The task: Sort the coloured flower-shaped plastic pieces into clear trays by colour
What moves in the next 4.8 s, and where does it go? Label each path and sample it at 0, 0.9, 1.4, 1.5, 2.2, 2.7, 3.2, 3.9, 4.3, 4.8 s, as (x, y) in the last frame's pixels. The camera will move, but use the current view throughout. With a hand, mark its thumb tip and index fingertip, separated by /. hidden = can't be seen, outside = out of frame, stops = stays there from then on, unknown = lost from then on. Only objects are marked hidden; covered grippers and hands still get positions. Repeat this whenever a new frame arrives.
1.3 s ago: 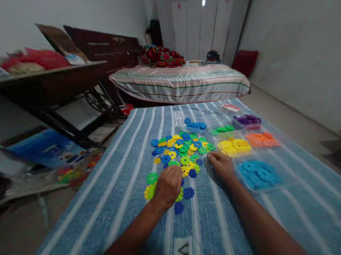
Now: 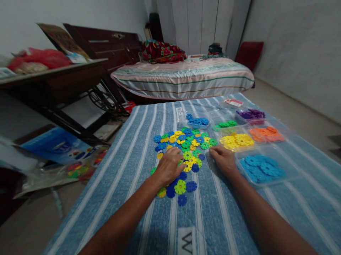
yellow flower piece: (180, 164) (208, 142) hidden hidden hidden hidden hidden hidden hidden hidden
yellow flower piece: hidden hidden hidden hidden (191, 168) (194, 161) hidden hidden hidden hidden
small dark blue flower piece: (201, 157) (201, 157) (201, 157) (201, 157) (201, 157) (201, 157) (202, 158) (204, 159) (210, 168) (211, 168)
left hand: (185, 165)/(184, 163) (206, 140)/(207, 144) (191, 158)/(195, 154) (190, 161)/(193, 158) (189, 168)/(188, 166) (194, 157)/(191, 159) (207, 146)/(209, 146) (210, 187)/(205, 167) (215, 195)/(212, 178) (202, 159)/(199, 158)

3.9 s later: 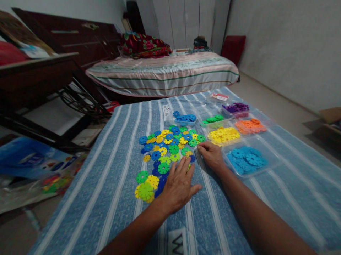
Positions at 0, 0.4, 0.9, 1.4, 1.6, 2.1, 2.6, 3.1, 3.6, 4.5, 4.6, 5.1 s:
small dark yellow flower piece: (189, 154) (189, 154) (190, 154) (188, 145) (214, 126) hidden hidden hidden hidden hidden hidden hidden
yellow flower piece: (152, 182) (152, 182) (152, 182) (152, 182) (152, 182) (152, 182) (152, 182) (152, 182) (152, 182) (149, 190) (149, 190) (162, 172)
small dark blue flower piece: (192, 158) (199, 166) stops
lime green flower piece: (145, 191) (145, 191) hidden hidden hidden hidden hidden hidden (148, 196) (147, 201) (146, 202) (145, 205)
left hand: (200, 186)/(195, 166) (205, 193)/(202, 176) (190, 158)/(188, 157) (188, 145)/(186, 153) (205, 127)/(206, 125) (184, 161)/(181, 162) (185, 161)/(179, 163) (203, 130)/(200, 130) (159, 176)/(156, 177) (155, 190)/(153, 187) (154, 191)/(152, 187) (169, 166)/(165, 168)

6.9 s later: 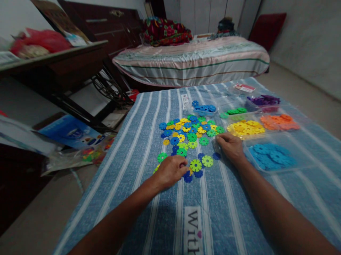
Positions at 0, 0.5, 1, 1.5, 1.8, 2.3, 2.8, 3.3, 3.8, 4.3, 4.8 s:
lime green flower piece: (165, 178) (165, 178) (165, 178) (165, 178) (165, 178) (165, 178) (167, 163) (170, 166) hidden hidden hidden
green flower piece: (162, 157) (162, 157) (162, 157) (162, 157) (166, 155) (172, 152) (170, 151) (168, 149) (174, 148) (177, 148) (179, 147)
left hand: (187, 168)/(187, 171) (186, 176)/(188, 174) (188, 172)/(184, 172) (235, 122)/(234, 120) (230, 130)/(226, 131) (175, 151)/(173, 148) (170, 161)/(169, 154) (172, 164)/(176, 154) (179, 164)/(179, 154) (183, 166)/(180, 156) (185, 164)/(181, 155)
right hand: (218, 137)/(216, 140) (218, 137)/(215, 140) (217, 136)/(214, 139) (217, 134)/(213, 137) (216, 131)/(213, 134) (216, 130)/(213, 132) stops

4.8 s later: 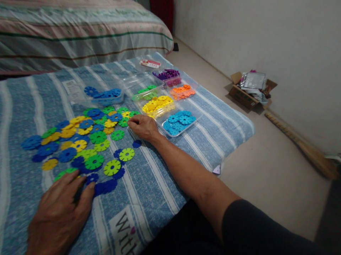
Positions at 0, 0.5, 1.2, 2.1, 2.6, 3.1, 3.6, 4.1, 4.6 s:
lime green flower piece: hidden hidden (46, 225) (58, 221) (54, 221) hidden hidden hidden (23, 247)
green flower piece: (64, 174) (73, 169) hidden hidden hidden hidden hidden hidden hidden
left hand: (94, 187)/(88, 177) (100, 184)/(96, 174) (107, 186)/(110, 176) (75, 207)/(75, 194) (74, 208)/(75, 196) (72, 210)/(74, 198) (67, 213)/(72, 200) (68, 212)/(71, 199) (64, 217)/(66, 200)
right hand: (129, 123)/(127, 127) (129, 123)/(128, 128) (132, 128)/(130, 130) (131, 130)/(132, 133) (130, 131)/(133, 134) (130, 132)/(134, 133) (129, 133)/(134, 134) (131, 133)/(135, 133) (132, 133)/(135, 134)

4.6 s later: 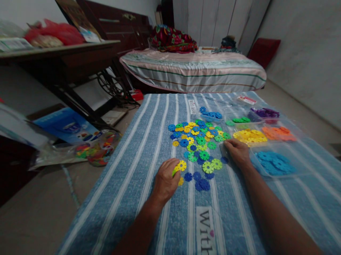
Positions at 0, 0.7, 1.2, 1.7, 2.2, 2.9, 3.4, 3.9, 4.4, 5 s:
yellow flower piece: hidden (171, 172) (171, 172) (171, 172) (171, 172) (177, 171) (260, 134) hidden hidden hidden
small dark yellow flower piece: (181, 181) (181, 181) (181, 181) (181, 181) (181, 181) (181, 181) (181, 181) (180, 180) (184, 174) hidden
lime green flower piece: (175, 173) (171, 184) (171, 184) (171, 184) (171, 184) (171, 184) (171, 184) (171, 184) hidden hidden
left hand: (177, 170)/(181, 162) (164, 166)/(166, 161) (164, 172)/(169, 167) (170, 173)/(170, 170) (171, 171)/(169, 170) (174, 168)/(173, 165) (175, 170)/(175, 167) (174, 183)/(178, 167) (168, 178)/(177, 169) (174, 172)/(178, 167)
right hand: (225, 143)/(223, 144) (225, 143)/(224, 144) (225, 142)/(224, 144) (225, 142)/(224, 144) (219, 148)/(217, 151) (181, 168)/(181, 170) (253, 131)/(251, 131) (182, 180)/(179, 176) (184, 179)/(183, 181) (221, 148)/(218, 148)

